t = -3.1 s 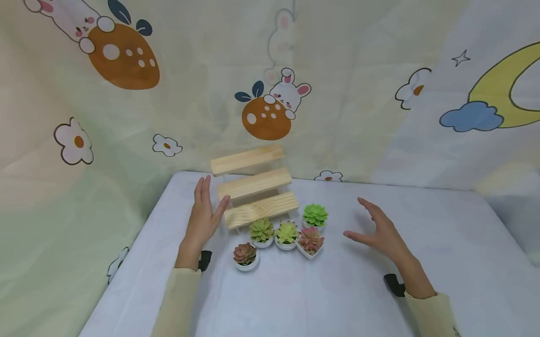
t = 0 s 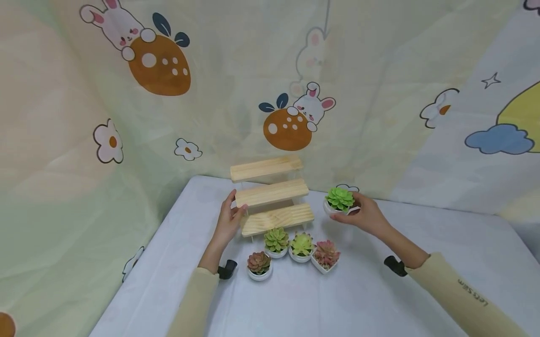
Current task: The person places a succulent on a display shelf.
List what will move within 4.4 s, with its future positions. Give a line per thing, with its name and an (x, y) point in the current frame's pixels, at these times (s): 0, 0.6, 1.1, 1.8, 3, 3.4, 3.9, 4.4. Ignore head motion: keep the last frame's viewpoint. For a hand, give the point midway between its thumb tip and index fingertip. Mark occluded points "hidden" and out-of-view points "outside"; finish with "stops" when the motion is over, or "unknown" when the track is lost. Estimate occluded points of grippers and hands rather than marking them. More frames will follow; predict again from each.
bright green succulent in round white pot: (339, 201) (333, 189) (321, 177) (307, 161) (291, 152) stops
right hand: (340, 207) (333, 194) (321, 183) (307, 166) (292, 158) stops

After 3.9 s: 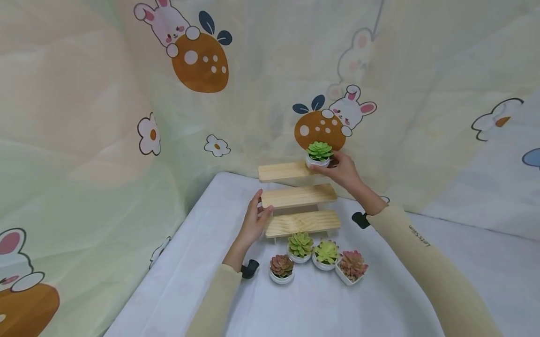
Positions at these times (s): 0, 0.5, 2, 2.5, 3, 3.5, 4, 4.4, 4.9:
right hand: (320, 162) (323, 161) (352, 207) (355, 228) (355, 256) (352, 267) (352, 268) (352, 268) (356, 261)

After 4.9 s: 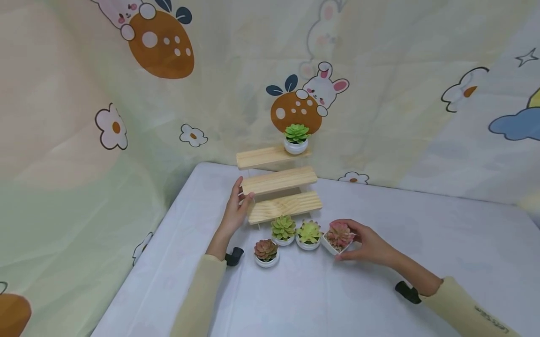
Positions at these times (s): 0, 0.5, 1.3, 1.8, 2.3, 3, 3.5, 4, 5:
pink succulent in angular white pot: (339, 239) (343, 229) (336, 217) (323, 206) (312, 193) (296, 183) (286, 173) (282, 163) (263, 149)
right hand: (337, 241) (341, 232) (335, 219) (321, 207) (310, 194) (294, 184) (284, 174) (280, 165) (261, 153)

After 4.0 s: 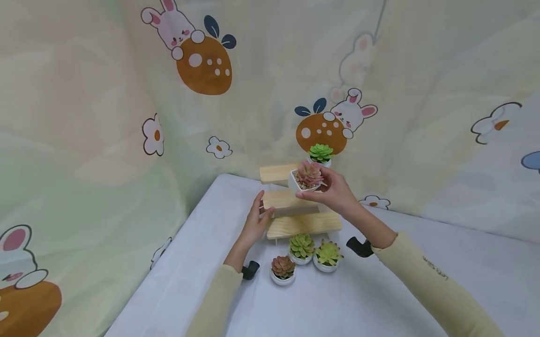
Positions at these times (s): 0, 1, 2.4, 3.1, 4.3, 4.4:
pink succulent in angular white pot: (307, 178) (289, 164) (280, 162) stops
right hand: (305, 180) (286, 167) (279, 165) (292, 173) (336, 246) (336, 249)

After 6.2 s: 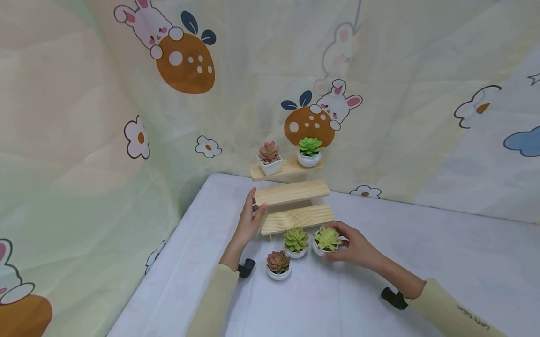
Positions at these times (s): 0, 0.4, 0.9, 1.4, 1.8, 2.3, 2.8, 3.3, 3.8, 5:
yellow-green red-tipped succulent in round white pot: (327, 242) (329, 233) (331, 223) (330, 211) (327, 202) (324, 192) (318, 185) (317, 183) stops
right hand: (326, 242) (328, 235) (330, 224) (329, 211) (327, 203) (325, 192) (319, 185) (318, 184) (317, 181) (331, 205)

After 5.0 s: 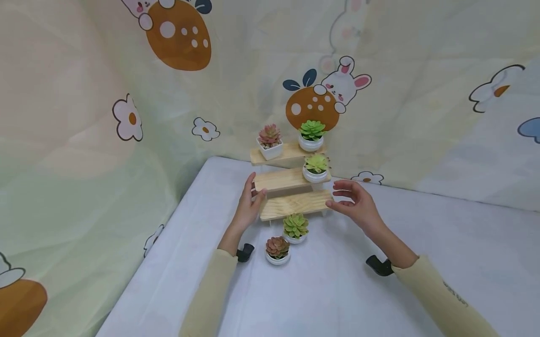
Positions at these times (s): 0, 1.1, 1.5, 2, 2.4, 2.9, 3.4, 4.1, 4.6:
olive green succulent in round white pot: (295, 228) (295, 228) (295, 227) (296, 227) (298, 226) (300, 224) (298, 219) (287, 201) (282, 185)
right hand: (333, 193) (303, 231) (298, 232) (298, 231) (299, 229) (303, 229) (302, 223) (289, 204) (283, 189)

